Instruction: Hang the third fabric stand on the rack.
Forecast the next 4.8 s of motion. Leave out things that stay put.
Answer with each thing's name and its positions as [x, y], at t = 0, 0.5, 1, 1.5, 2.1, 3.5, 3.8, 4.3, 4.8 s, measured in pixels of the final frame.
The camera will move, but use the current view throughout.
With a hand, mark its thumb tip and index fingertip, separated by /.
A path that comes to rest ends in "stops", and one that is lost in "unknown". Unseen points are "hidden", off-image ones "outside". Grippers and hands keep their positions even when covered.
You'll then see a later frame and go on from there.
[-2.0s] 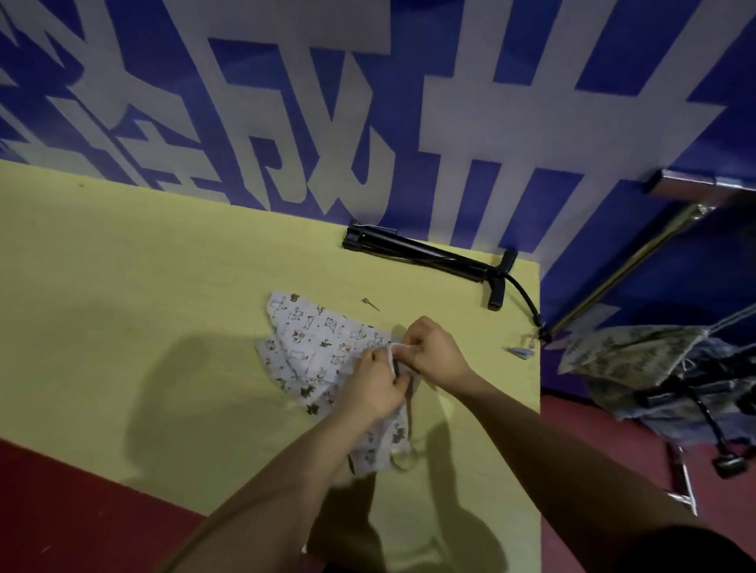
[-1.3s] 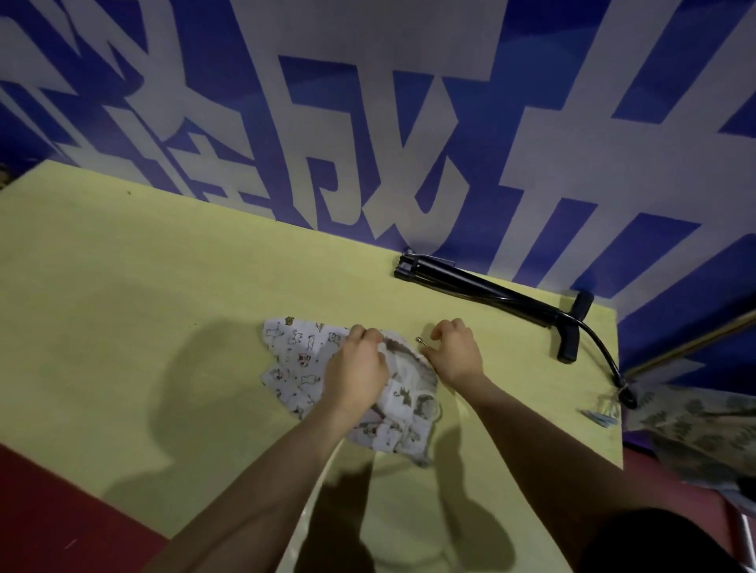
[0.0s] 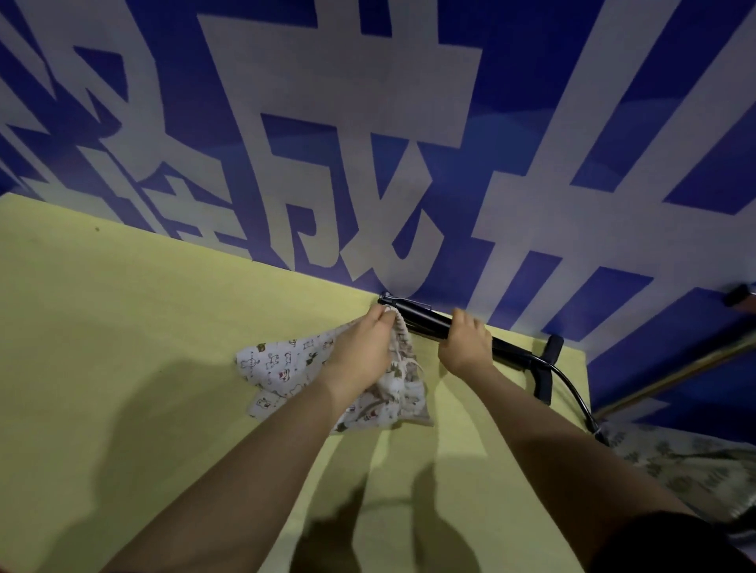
white patterned drawstring bag: [337, 376] [337, 373] [341, 393] [321, 426] [327, 467] [349, 480] [355, 476] [369, 448] [353, 492]
black hand pump with hose: [475, 340] [462, 354] [467, 364] [439, 394] [400, 330] [411, 351] [413, 367] [417, 286] [427, 273]
left hand: [375, 341]/[392, 304] [364, 346]/[384, 315] [364, 358]/[356, 302] [337, 383]/[352, 302] [375, 362]/[357, 340] [359, 287]/[346, 215] [431, 294]/[437, 257] [402, 294]/[421, 259] [455, 272]/[402, 288]
right hand: [451, 339]/[454, 308] [450, 353]/[461, 343] [452, 381]/[460, 362] [431, 403]/[426, 374] [400, 405]/[408, 376] [397, 338]/[417, 299] [412, 361]/[420, 322] [502, 186]/[503, 228] [384, 193]/[419, 192]

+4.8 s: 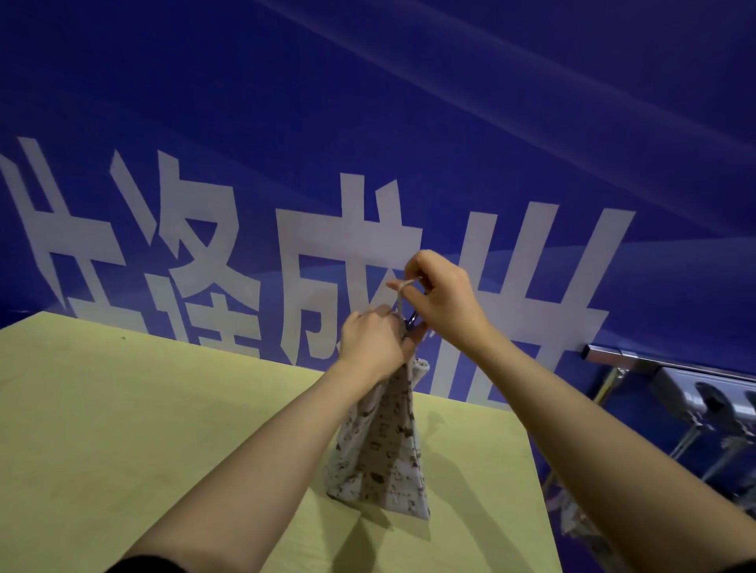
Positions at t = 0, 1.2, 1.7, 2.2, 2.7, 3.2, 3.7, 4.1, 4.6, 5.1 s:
white patterned drawstring bag: [380, 437] [380, 434] [379, 447] [383, 446] [385, 440] [384, 442] [385, 455] [454, 493] outside outside
black hand pump with hose: [409, 324] [394, 302] [380, 309] [406, 319] [400, 322] [378, 317] [380, 325] [418, 335] [619, 436] outside
left hand: [422, 317]/[397, 332] [420, 331]/[403, 339] [410, 331]/[393, 336] [412, 343]/[428, 339] [421, 340]/[408, 350] [405, 342]/[396, 347] [407, 353]/[400, 349] [438, 362]/[437, 351] [727, 451]/[639, 430] outside
right hand: [393, 280]/[407, 278] [406, 294]/[420, 288] [428, 260]/[449, 293] [391, 260]/[418, 288] [405, 275]/[425, 303] [439, 259]/[457, 293] [425, 262]/[448, 300] [490, 263]/[515, 310] outside outside

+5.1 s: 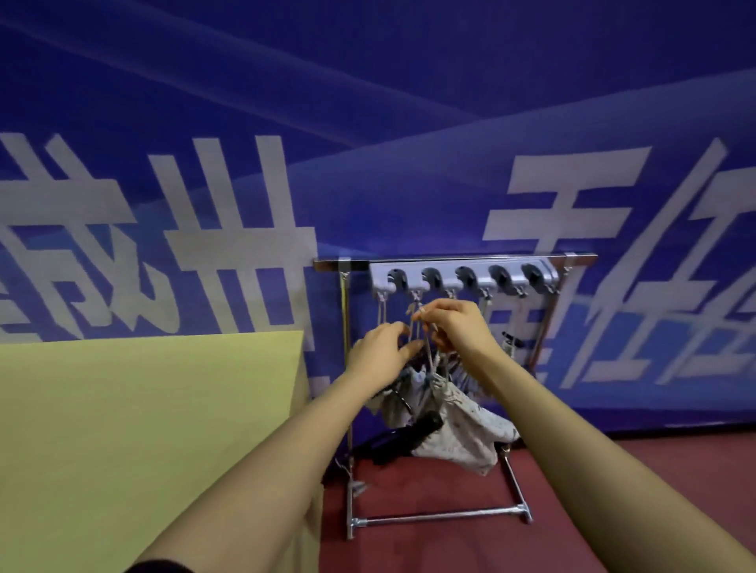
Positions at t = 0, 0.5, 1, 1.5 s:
white patterned drawstring bag: [461, 428] [516, 410] [596, 371] [584, 333]
black hand pump with hose: [416, 434] [494, 415] [599, 394] [595, 357]
left hand: [419, 341]/[404, 332] [509, 339]/[507, 350] [560, 320]/[570, 326] [548, 297]/[560, 303]
right hand: [421, 314]/[413, 320] [524, 332]/[522, 340] [584, 315]/[591, 323] [566, 292]/[575, 296]

